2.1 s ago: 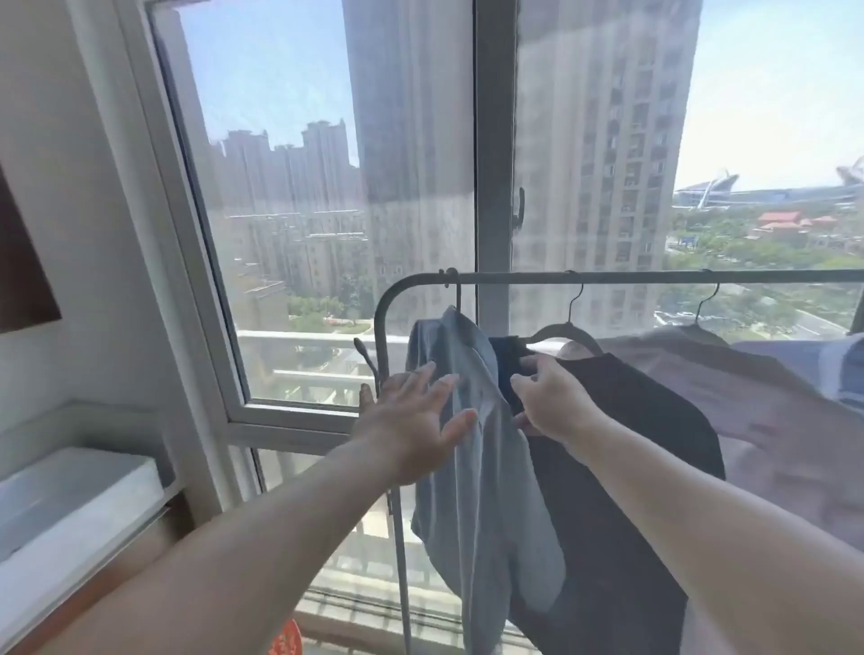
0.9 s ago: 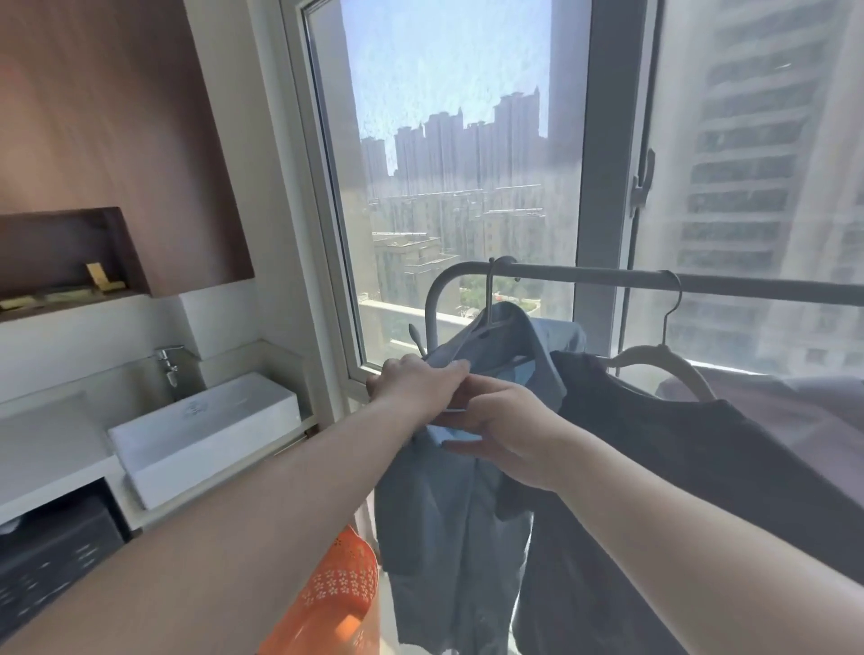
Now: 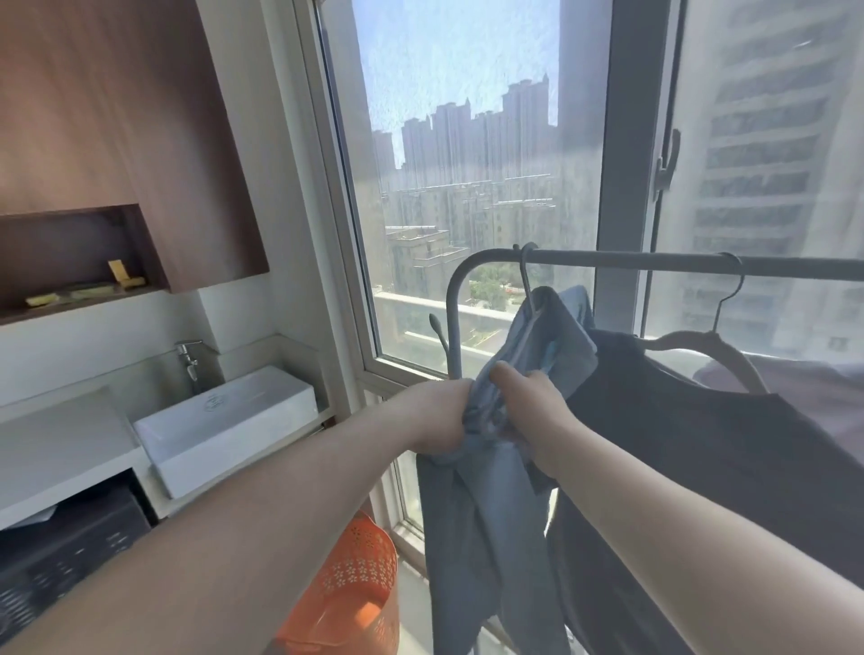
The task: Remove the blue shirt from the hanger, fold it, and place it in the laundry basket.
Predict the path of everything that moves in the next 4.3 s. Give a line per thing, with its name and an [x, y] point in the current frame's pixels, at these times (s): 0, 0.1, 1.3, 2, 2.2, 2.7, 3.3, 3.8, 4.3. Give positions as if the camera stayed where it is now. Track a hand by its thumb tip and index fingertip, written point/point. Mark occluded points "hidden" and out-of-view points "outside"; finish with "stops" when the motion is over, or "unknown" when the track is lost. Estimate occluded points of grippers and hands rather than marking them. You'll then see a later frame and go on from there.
light blue short-sleeved shirt: [489, 479] [487, 480] [438, 582] [108, 563] [22, 567] outside outside outside outside
left hand: [458, 426]/[469, 403] [440, 428]/[451, 415] [372, 430]/[381, 430] outside outside outside outside outside outside
right hand: [494, 377]/[496, 397] [503, 368]/[500, 390] [430, 492]/[437, 484] [179, 399]/[191, 409] [92, 383]/[93, 398] outside [1, 339]/outside outside outside

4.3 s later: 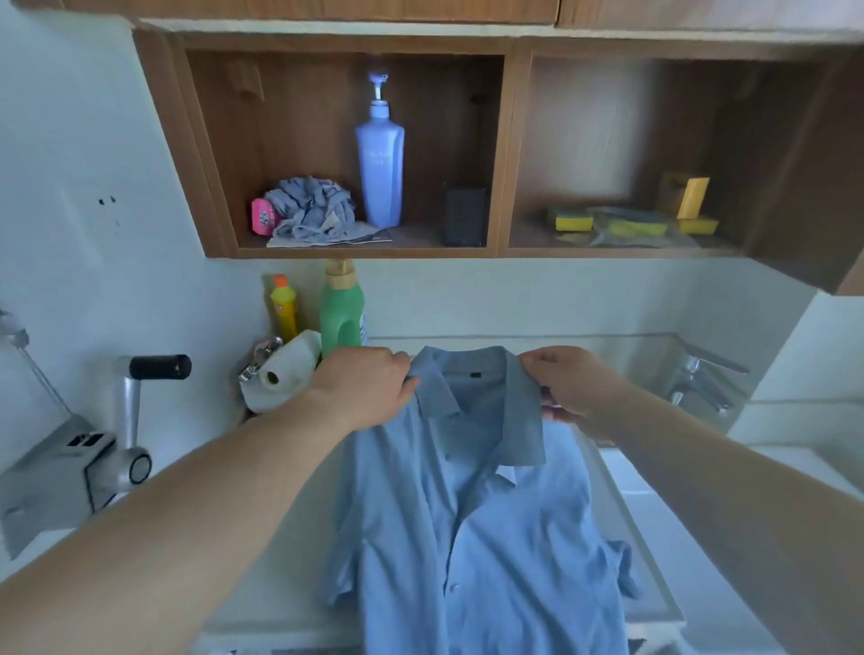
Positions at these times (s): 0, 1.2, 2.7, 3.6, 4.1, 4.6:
light blue short-sleeved shirt: [475, 520] [488, 529] [487, 499] [488, 508] [521, 512] [507, 500]
left hand: [419, 368]/[393, 367] [489, 460]/[463, 450] [545, 456]/[545, 434] [577, 478]/[550, 437] [583, 468]/[555, 430] [436, 448]/[426, 438]
right hand: [521, 362]/[508, 376] [561, 459]/[563, 452] [579, 481]/[576, 469] [615, 471]/[619, 472] [649, 451]/[649, 449] [516, 433]/[508, 423]

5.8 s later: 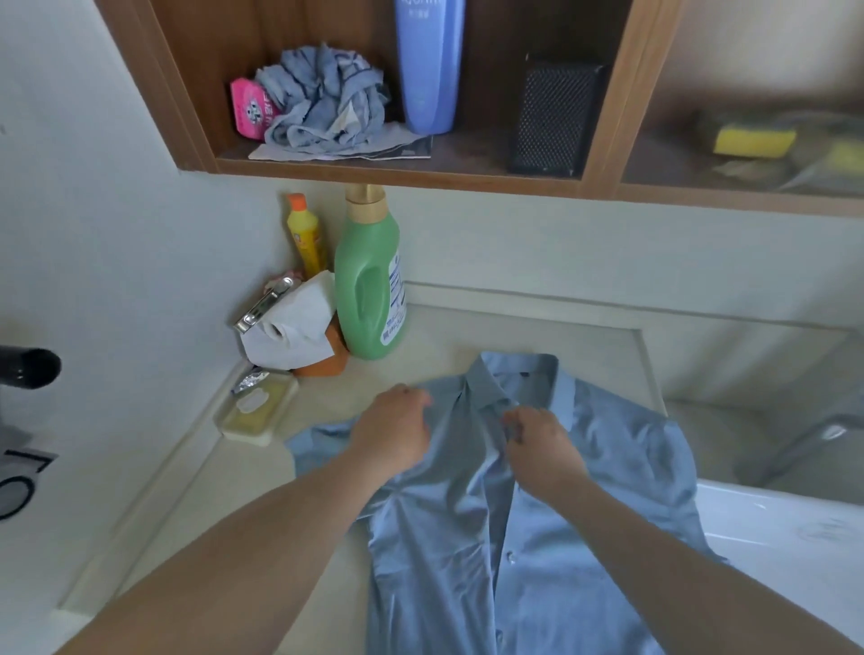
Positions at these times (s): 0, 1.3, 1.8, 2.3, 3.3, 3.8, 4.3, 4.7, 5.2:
light blue short-sleeved shirt: [510, 513] [519, 504] [529, 540] [530, 591] [528, 654] [537, 654] [544, 653] outside outside
left hand: [415, 415]/[420, 401] [487, 416]/[490, 403] [401, 503]/[397, 507] [387, 640]/outside outside outside outside outside outside
right hand: [521, 441]/[503, 423] [532, 426]/[530, 385] [468, 514]/[452, 510] [447, 578]/[439, 553] outside outside outside outside/[480, 638] outside/[484, 650]

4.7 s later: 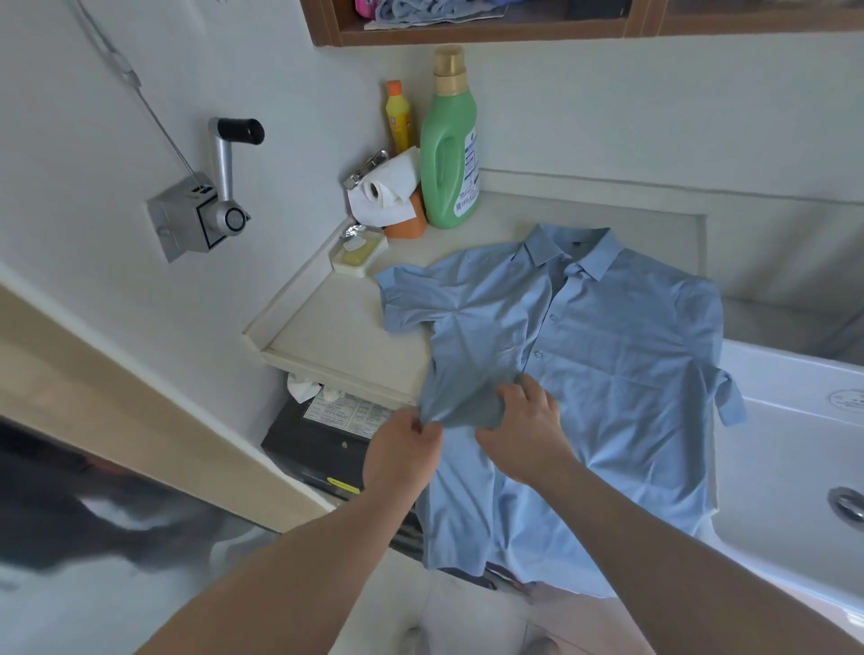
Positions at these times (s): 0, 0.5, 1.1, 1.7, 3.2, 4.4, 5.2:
light blue short-sleeved shirt: [553, 398] [545, 408] [526, 416] [537, 438] [536, 439] [548, 471] [547, 454]
left hand: [424, 428]/[418, 441] [394, 445]/[387, 432] [402, 516]/[401, 513] [381, 520]/[383, 524] [401, 558]/[403, 560] [395, 562]/[395, 584] [426, 437]/[426, 445]
right hand: [483, 426]/[502, 389] [500, 416]/[502, 391] [629, 626]/[642, 599] [664, 585]/[669, 603] [607, 570]/[622, 571] [737, 642]/outside [740, 549]/[754, 535]

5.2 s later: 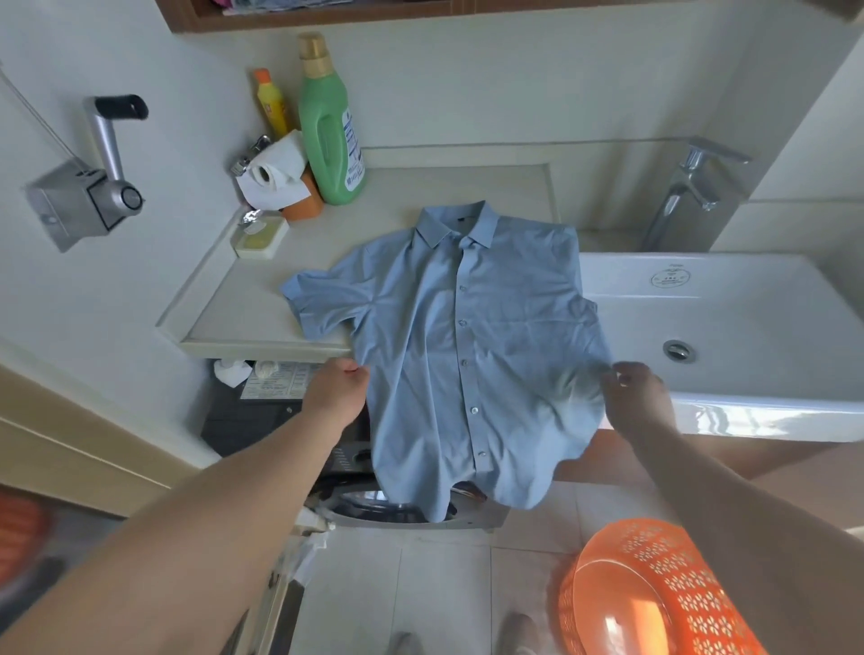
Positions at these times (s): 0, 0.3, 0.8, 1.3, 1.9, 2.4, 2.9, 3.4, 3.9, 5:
light blue short-sleeved shirt: [466, 351] [467, 342] [459, 330] [441, 330] [434, 339] [438, 338] [446, 337] [446, 342] [431, 315] [428, 295]
left hand: [365, 364]/[367, 375] [357, 334]/[354, 355] [337, 306]/[337, 315] [318, 287]/[311, 299] [314, 312]/[305, 306] [315, 363]/[295, 345] [328, 402]/[319, 413] [282, 417]/[277, 432] [260, 292]/[242, 292] [338, 230]/[340, 240]
right hand: [606, 375]/[615, 367] [594, 323]/[600, 315] [589, 312]/[590, 312] [576, 297]/[589, 304] [574, 317]/[586, 323] [581, 315]/[594, 314] [425, 362]/[428, 328] [413, 358]/[422, 325] [350, 296]/[357, 282] [363, 259]/[359, 253]

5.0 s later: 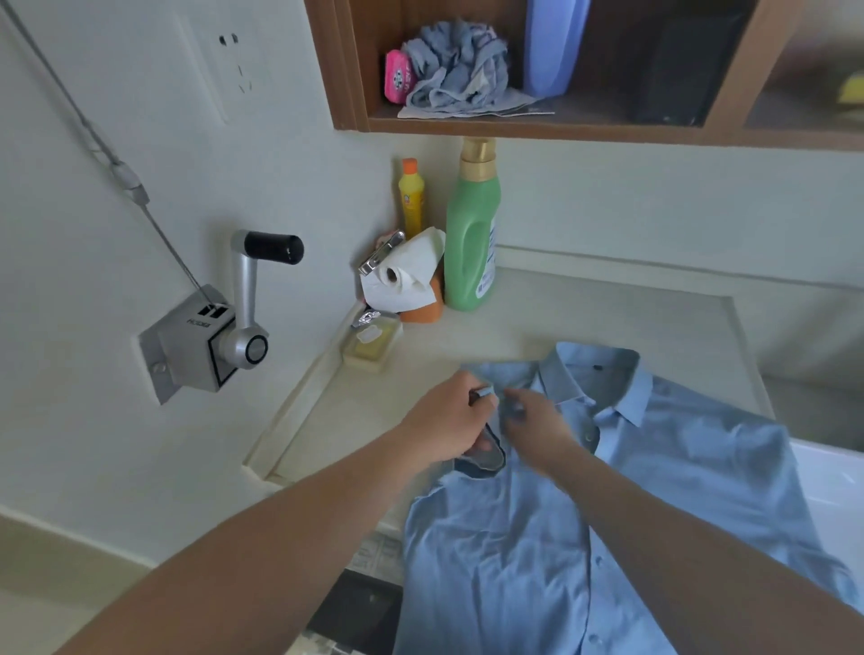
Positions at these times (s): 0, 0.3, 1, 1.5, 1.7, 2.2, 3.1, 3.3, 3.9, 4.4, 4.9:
light blue short-sleeved shirt: [601, 513] [614, 527] [610, 525] [609, 537] [624, 542] [635, 535] [671, 536] [663, 535] [638, 532] [635, 533] [600, 525]
left hand: [490, 397]/[486, 404] [474, 466]/[475, 435] [422, 488]/[424, 470] [637, 493]/[629, 448] [741, 532]/[719, 476] [835, 563]/[781, 456] [713, 455]/[718, 470] [725, 421]/[714, 455] [672, 450]/[666, 457] [674, 440]/[661, 422] [475, 392]/[469, 388]
right hand: [502, 419]/[496, 404] [530, 405]/[532, 428] [530, 452]/[520, 430] [762, 449]/[751, 439] outside/[853, 525] [825, 563]/[810, 570] [810, 537]/[759, 482] [766, 545]/[723, 518] [794, 595]/[769, 522] [799, 549]/[777, 534] [762, 444]/[740, 435]

